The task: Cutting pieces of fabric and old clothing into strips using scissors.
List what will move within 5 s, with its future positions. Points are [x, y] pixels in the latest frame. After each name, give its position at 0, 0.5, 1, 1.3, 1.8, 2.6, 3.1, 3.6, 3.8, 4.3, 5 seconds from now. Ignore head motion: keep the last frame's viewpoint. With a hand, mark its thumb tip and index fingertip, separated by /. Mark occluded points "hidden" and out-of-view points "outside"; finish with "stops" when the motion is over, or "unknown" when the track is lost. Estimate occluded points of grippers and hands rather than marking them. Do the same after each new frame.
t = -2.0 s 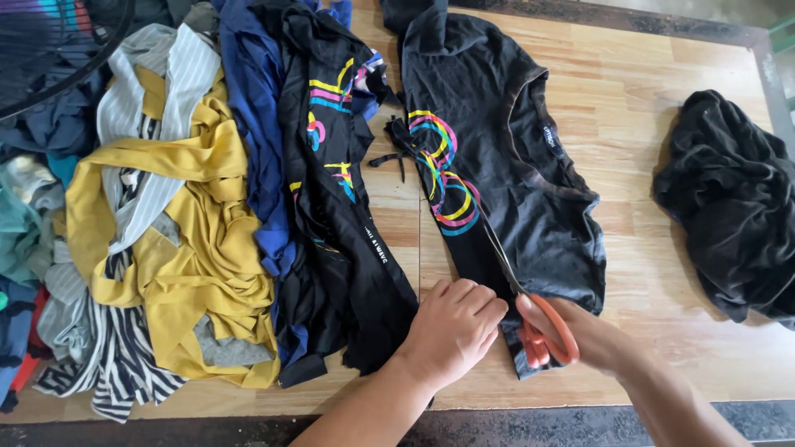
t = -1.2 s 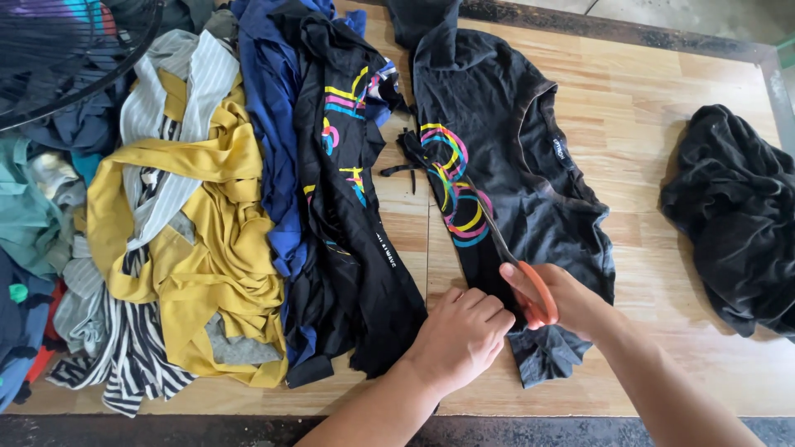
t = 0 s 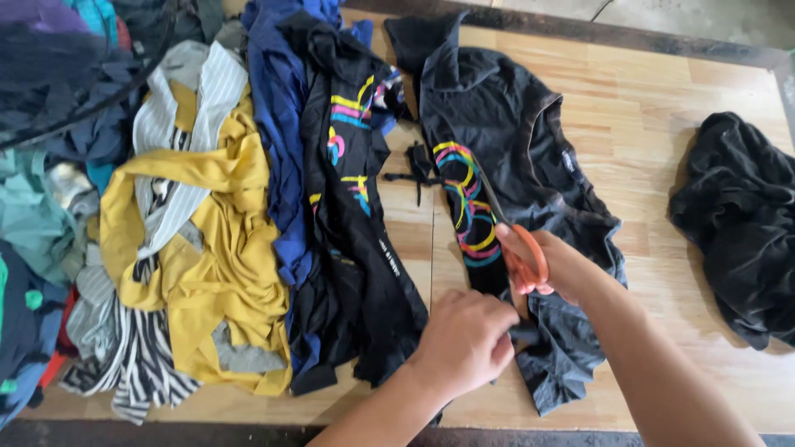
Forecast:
orange-handled scissors: [504, 226] [517, 255] [510, 249] [515, 252] [509, 241] [577, 164] [654, 205] [650, 198] [650, 198] [643, 201] [650, 196]
black T-shirt with collar: [534, 211] [535, 216] [530, 218] [532, 218] [535, 221] [531, 218] [571, 212] [569, 212] [571, 206] [563, 213] [569, 209]
black fabric strip with colorful ring print: [476, 236] [464, 216] [462, 220] [462, 220] [467, 224] [474, 256] stops
left hand: [505, 342]/[509, 327] [480, 252]/[479, 248] [490, 259]/[486, 257] [487, 269]/[485, 258] [493, 279]/[488, 265] [420, 115]/[412, 89] [448, 98]/[425, 71] [468, 53]/[476, 36] [429, 70]/[423, 35] [464, 99]/[466, 104] [516, 116]/[495, 101]
right hand: [503, 221]/[513, 269] [520, 256]/[531, 300] [507, 249]/[525, 292] [515, 258]/[525, 295] [505, 243]/[525, 283] [564, 181]/[527, 192] [654, 233]/[593, 232] [645, 233]/[584, 227] [648, 231]/[584, 238] [634, 229]/[584, 226] [633, 223]/[591, 224]

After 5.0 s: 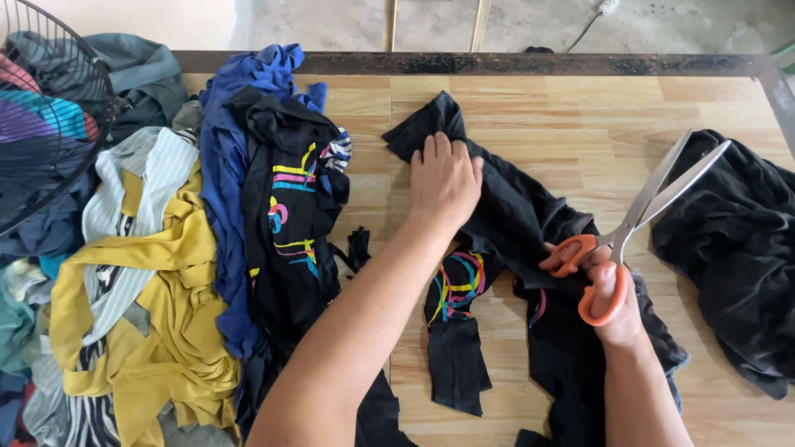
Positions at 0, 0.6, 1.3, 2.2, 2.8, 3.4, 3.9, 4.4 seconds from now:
orange-handled scissors: [620, 235] [644, 257] [542, 365] [510, 305] [503, 289] [498, 279] [489, 268] [488, 274]
black T-shirt with collar: [547, 248] [555, 267] stops
black fabric strip with colorful ring print: [455, 302] [473, 277] [487, 320] [487, 314] [481, 311] [475, 307] [476, 311] [455, 351]
left hand: [478, 159]/[457, 145] [483, 314]/[491, 283] [483, 330]/[486, 317] [487, 346]/[488, 337] [489, 347]/[487, 340] [489, 348]/[487, 339] [496, 352]/[491, 345] [461, 299]/[436, 269]
right hand: [601, 266]/[565, 265] [648, 288]/[615, 292] [543, 374]/[572, 429] [509, 303]/[526, 355] [502, 285]/[524, 344] [504, 277]/[523, 324] [488, 266]/[513, 307] [488, 274]/[498, 311]

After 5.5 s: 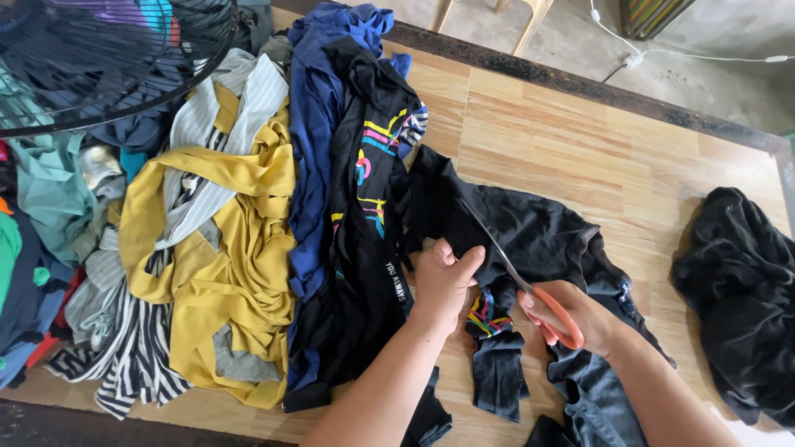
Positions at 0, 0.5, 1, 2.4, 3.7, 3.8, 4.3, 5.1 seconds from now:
orange-handled scissors: [522, 284] [611, 239] [615, 274] [630, 234] [622, 237] [621, 235] [611, 303] [549, 289]
black T-shirt with collar: [569, 267] [565, 273] [575, 298] [591, 311] [599, 313] [598, 311] [602, 297] [602, 297]
black fabric strip with colorful ring print: [489, 320] [493, 319] [483, 320] [499, 335] [499, 335] [499, 335] [508, 338] [503, 331]
left hand: [482, 250]/[471, 256] [473, 245]/[453, 226] [496, 258]/[479, 243] [472, 192]/[476, 180] [484, 197]/[504, 165] [481, 202]/[494, 185] [528, 298]/[517, 262] [512, 277]/[507, 268]
right hand: [521, 298]/[537, 322] [595, 241]/[577, 254] [601, 276]/[593, 277] [611, 258]/[571, 255] [603, 247]/[577, 248] [604, 249]/[576, 250] [616, 300]/[608, 350] [548, 291]/[557, 342]

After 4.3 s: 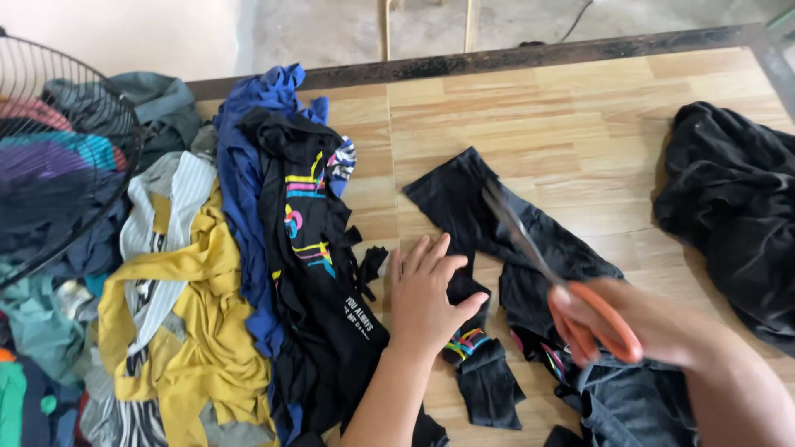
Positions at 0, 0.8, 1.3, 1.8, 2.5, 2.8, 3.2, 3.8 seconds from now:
orange-handled scissors: [553, 281] [499, 280] [507, 279] [498, 257] [482, 229] [481, 243] [466, 285] [469, 287]
black T-shirt with collar: [565, 279] [565, 279] [565, 279] [565, 279] [565, 279] [565, 279] [537, 263] [525, 269]
black fabric strip with colorful ring print: [471, 341] [466, 335] [468, 334] [469, 332] [468, 335] [440, 335] stops
left hand: [481, 295]/[461, 262] [465, 278]/[455, 271] [465, 276]/[453, 270] [466, 280]/[454, 268] [465, 279]/[454, 268] [435, 241]/[390, 214] [386, 228]/[378, 214] [390, 228]/[385, 219]
right hand: [552, 278]/[567, 329] [494, 284]/[524, 331] [495, 288]/[541, 326] [492, 260]/[532, 293] [481, 238]/[525, 263] [477, 248]/[506, 283] [474, 305]/[500, 337] [471, 308]/[497, 337]

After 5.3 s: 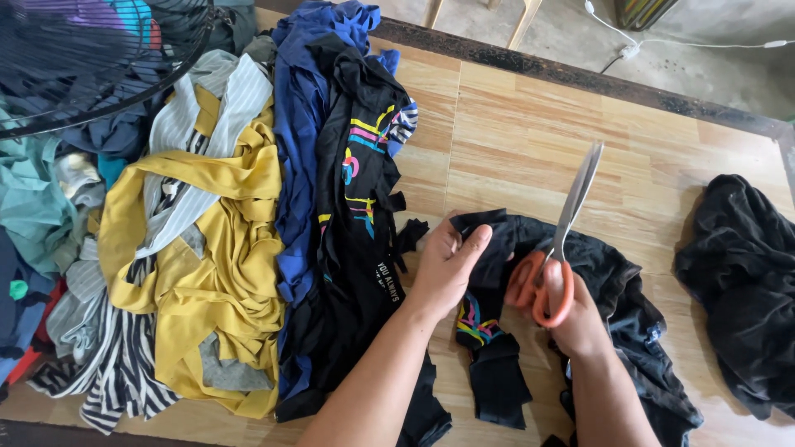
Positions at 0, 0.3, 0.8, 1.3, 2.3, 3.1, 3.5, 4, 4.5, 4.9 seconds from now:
orange-handled scissors: [555, 252] [619, 241] [604, 249] [587, 258] [589, 264] [643, 261] [637, 261] [634, 258] [551, 298] [540, 312]
left hand: [488, 228]/[496, 219] [519, 279]/[518, 275] [522, 283]/[520, 258] [526, 295]/[523, 283] [529, 285]/[515, 271] [536, 285]/[512, 237] [522, 274]/[512, 259] [523, 275]/[516, 260] [448, 210]/[457, 208] [457, 215]/[462, 194]
right hand: [550, 260]/[523, 286] [555, 272]/[554, 262] [543, 282]/[558, 269] [537, 288]/[550, 269] [534, 295]/[552, 276] [568, 276]/[590, 263] [562, 275]/[587, 262] [562, 271]/[585, 259] [593, 328]/[558, 349] [592, 357]/[542, 362]

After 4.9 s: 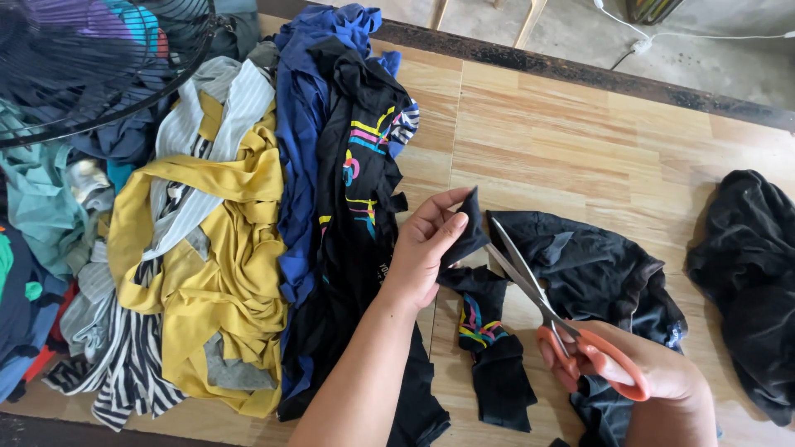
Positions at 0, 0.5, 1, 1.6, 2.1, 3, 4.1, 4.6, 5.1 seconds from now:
orange-handled scissors: [550, 315] [551, 308] [545, 311] [546, 315] [547, 315] [548, 310] [568, 259] [582, 258] [577, 241]
black fabric strip with colorful ring print: [482, 329] [481, 329] [478, 327] [478, 327] [480, 327] [485, 329] [491, 334] [483, 344] [439, 207]
left hand: [464, 218]/[469, 197] [472, 222]/[481, 205] [494, 244]/[504, 211] [502, 254]/[510, 222] [497, 253]/[492, 251] [501, 265]/[507, 254] [528, 307]/[528, 250] [485, 316]/[484, 280] [429, 168]/[438, 140]
right hand: [604, 362]/[554, 366] [602, 357]/[547, 348] [595, 358]/[540, 352] [609, 363]/[548, 361] [619, 357]/[548, 362] [597, 350]/[553, 356] [537, 291]/[544, 280] [543, 268]/[552, 271] [541, 257]/[552, 261]

